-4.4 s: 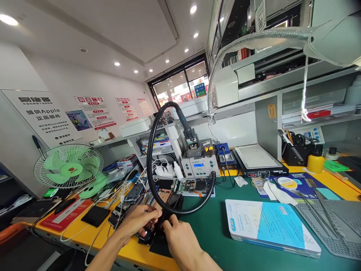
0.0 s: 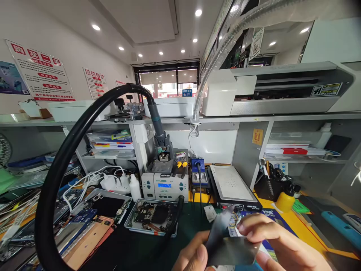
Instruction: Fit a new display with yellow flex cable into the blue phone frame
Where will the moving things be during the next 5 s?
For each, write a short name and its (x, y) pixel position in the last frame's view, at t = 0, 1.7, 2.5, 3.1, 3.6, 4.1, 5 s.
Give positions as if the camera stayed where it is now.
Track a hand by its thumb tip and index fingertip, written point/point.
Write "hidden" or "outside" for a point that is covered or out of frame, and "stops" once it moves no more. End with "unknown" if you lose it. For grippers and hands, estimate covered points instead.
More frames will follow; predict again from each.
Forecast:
copper-backed phone display with peeling film: hidden (213, 236) (203, 234) (196, 229) (192, 227) (189, 224) (203, 228)

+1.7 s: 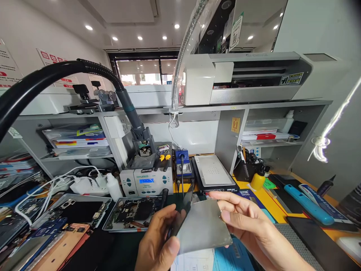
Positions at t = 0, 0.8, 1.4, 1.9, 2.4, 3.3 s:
copper-backed phone display with peeling film: (192, 224) (183, 224) (176, 221) (171, 219) (168, 216) (183, 218)
right hand: (220, 208)/(210, 193) (214, 219)/(210, 202) (220, 218)/(217, 216) (222, 222)/(219, 216) (222, 226)/(221, 220) (219, 202)/(204, 204)

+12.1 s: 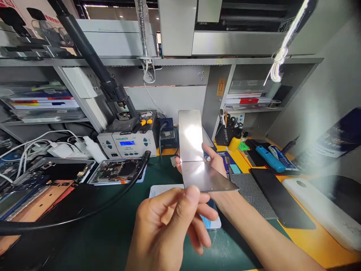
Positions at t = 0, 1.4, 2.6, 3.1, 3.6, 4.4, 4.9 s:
copper-backed phone display with peeling film: (192, 147) (189, 138) (185, 145) (183, 149) (175, 156) (174, 160) (172, 161)
left hand: (195, 195)/(196, 198) (181, 128)/(177, 132) (157, 181)/(164, 190) unknown
right hand: (200, 145)/(184, 147) (195, 148)/(180, 149) (190, 150)/(175, 154) (180, 158)/(172, 161) (173, 171)/(169, 171) (175, 180)/(161, 176) (178, 157)/(165, 165)

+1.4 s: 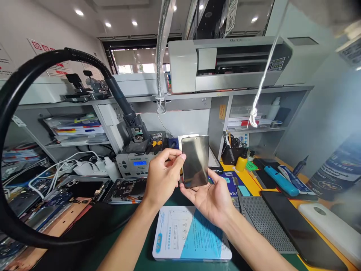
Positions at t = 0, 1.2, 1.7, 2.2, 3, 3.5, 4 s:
copper-backed phone display with peeling film: (195, 161) (191, 170) (190, 172) (183, 179) (182, 183) (180, 183) (186, 187)
left hand: (188, 154)/(184, 157) (171, 203)/(176, 210) unknown
right hand: (201, 170)/(187, 170) (196, 173)/(183, 176) (187, 180)/(180, 183) (181, 193)/(178, 193) (183, 202)/(171, 197) (186, 179)/(174, 186) (207, 163)/(190, 162)

